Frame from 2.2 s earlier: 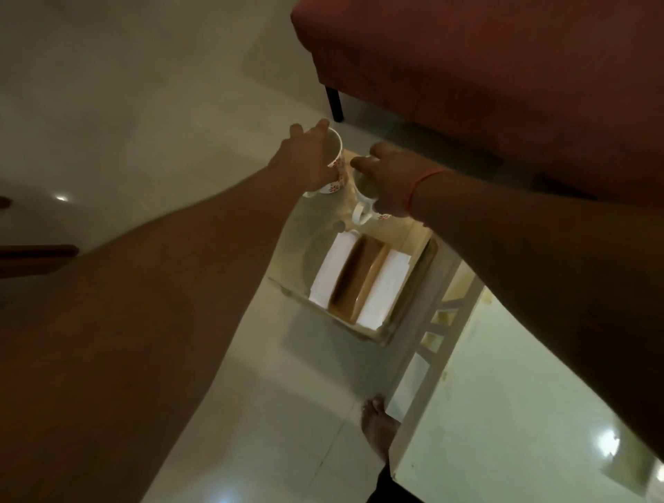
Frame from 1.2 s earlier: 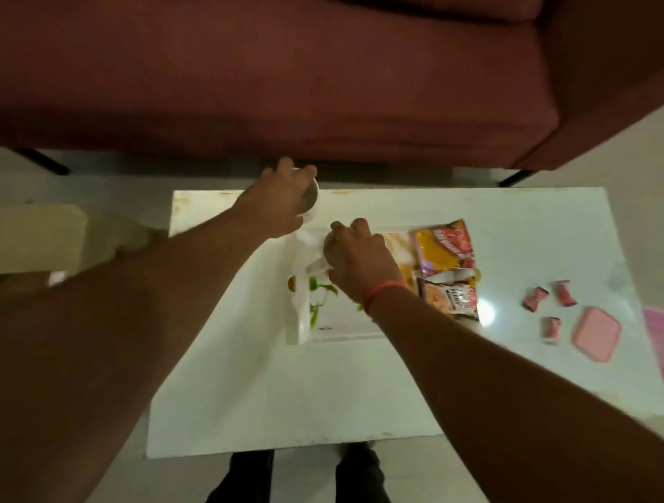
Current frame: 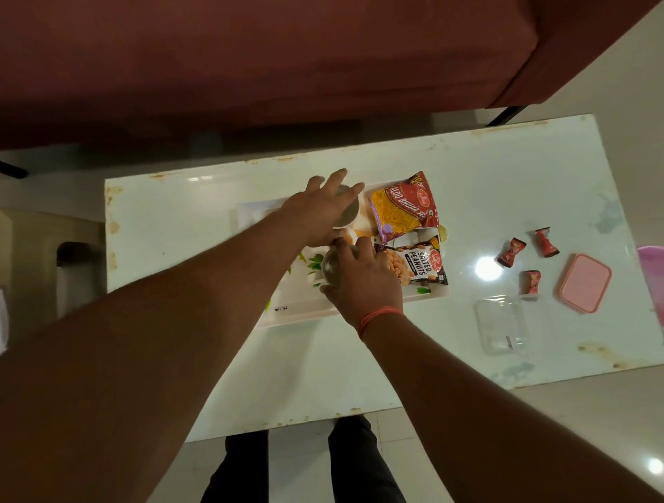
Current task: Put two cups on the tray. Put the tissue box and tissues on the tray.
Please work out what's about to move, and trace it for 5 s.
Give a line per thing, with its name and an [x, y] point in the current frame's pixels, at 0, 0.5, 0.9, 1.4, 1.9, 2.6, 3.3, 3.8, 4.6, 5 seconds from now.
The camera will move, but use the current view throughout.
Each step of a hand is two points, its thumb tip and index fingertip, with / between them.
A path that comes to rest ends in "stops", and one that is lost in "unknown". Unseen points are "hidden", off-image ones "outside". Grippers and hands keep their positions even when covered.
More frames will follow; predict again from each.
white mug with red floral pattern: [344, 208] [335, 209] [335, 209] [330, 210] hidden hidden hidden [339, 210] stops
brown wooden tissue holder: outside outside outside outside outside outside outside [214, 280] [272, 250] [273, 259]
left hand: [338, 238]/[358, 181] [304, 283]/[309, 273] [284, 267]/[292, 248] [303, 213]/[306, 213] [266, 204]/[263, 193] outside outside [165, 281]/[176, 261] [247, 260]/[256, 234] [151, 294]/[158, 277]
right hand: [322, 289]/[342, 238] [332, 298]/[347, 243] [326, 254]/[355, 213] [332, 230]/[328, 181] [304, 214]/[316, 169] outside outside [183, 309]/[172, 279] [252, 275]/[269, 241] [192, 310]/[204, 258]

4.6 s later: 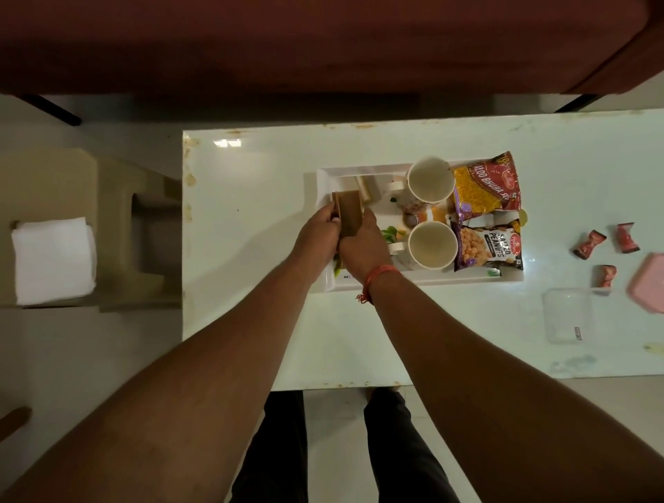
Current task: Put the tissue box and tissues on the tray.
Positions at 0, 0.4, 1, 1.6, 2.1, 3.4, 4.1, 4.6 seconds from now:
stack of white tissues: [54, 260] [54, 260] [71, 257] [110, 278] [245, 297] [334, 230] [352, 237] [350, 237]
left hand: [336, 224]/[343, 199] [241, 247]/[248, 231] [15, 287]/[13, 286] [67, 278]/[67, 291] [214, 297]/[214, 286] [337, 229]/[326, 224] [349, 191]/[349, 178] [345, 185]/[345, 175]
right hand: [343, 238]/[357, 207] [290, 265]/[302, 217] [66, 270]/[100, 255] [105, 275]/[113, 269] [255, 288]/[253, 281] [350, 280]/[352, 260] [357, 264]/[364, 264] [352, 263]/[361, 261]

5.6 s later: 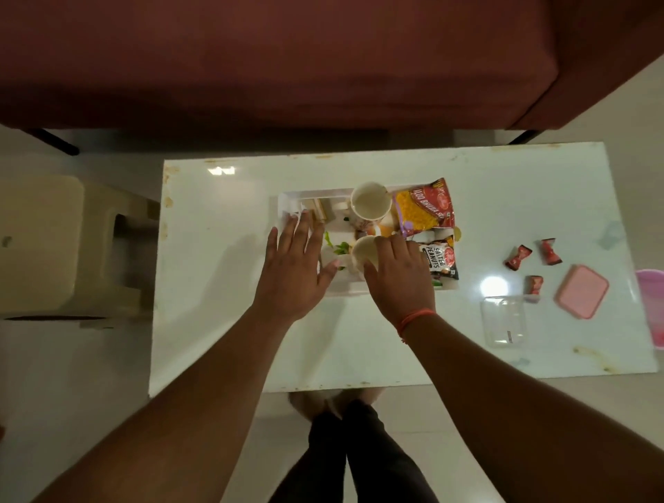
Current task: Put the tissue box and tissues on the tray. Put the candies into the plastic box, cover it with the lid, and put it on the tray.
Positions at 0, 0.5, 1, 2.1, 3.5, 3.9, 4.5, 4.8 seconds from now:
red wrapped candy: [518, 256] [518, 256] [522, 258] [527, 311] hidden hidden hidden hidden
red wrapped candy: [534, 285] [534, 285] [540, 291] [552, 318] hidden hidden hidden hidden
clear plastic box: [504, 320] [504, 320] [504, 320] [504, 320] [514, 319] [497, 255] [500, 233] [504, 238]
pink plastic lid: [582, 291] [582, 291] [582, 291] [582, 291] [582, 291] [582, 291] [582, 291] [561, 286]
left hand: [336, 259]/[318, 221] [467, 286]/[468, 239] [517, 269]/[530, 250] [529, 325]/[532, 317] [509, 312]/[507, 307] [490, 262]/[478, 249] [497, 243]/[485, 232] [496, 265]/[477, 260]
right hand: [370, 262]/[381, 248] [461, 276]/[482, 242] [553, 293]/[538, 278] [555, 314]/[558, 314] [540, 314]/[540, 310] [517, 261]/[513, 247] [508, 242]/[501, 235] [563, 272]/[586, 263]

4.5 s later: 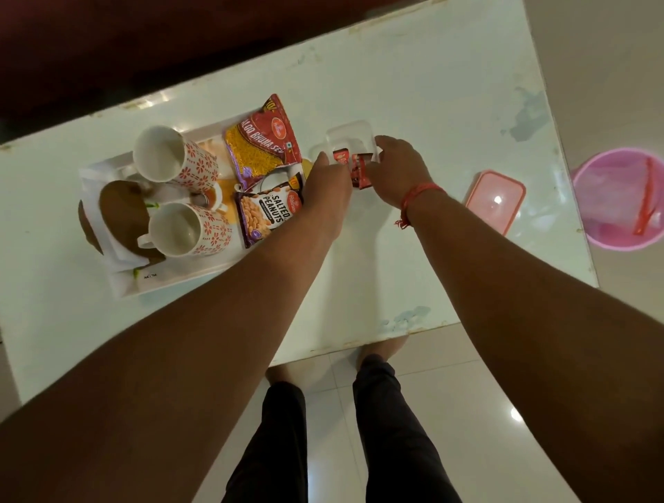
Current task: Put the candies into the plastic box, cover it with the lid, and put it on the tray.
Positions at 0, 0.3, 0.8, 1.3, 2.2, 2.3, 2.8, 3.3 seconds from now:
pink plastic lid: [495, 202] [467, 202] [422, 201] [366, 171] [359, 162] [359, 160] [360, 156] [359, 151]
left hand: [345, 170]/[339, 158] [339, 203]/[330, 199] [361, 249]/[365, 244] [335, 179]/[337, 167] [327, 168]/[329, 144] [329, 167]/[330, 135] [336, 167]/[332, 138] [336, 165]/[330, 137]
right hand: [371, 164]/[370, 155] [450, 188]/[483, 168] [403, 227]/[435, 188] [390, 180]/[389, 142] [384, 179]/[392, 132] [386, 171]/[386, 128] [393, 145]/[382, 123] [392, 139]/[379, 118]

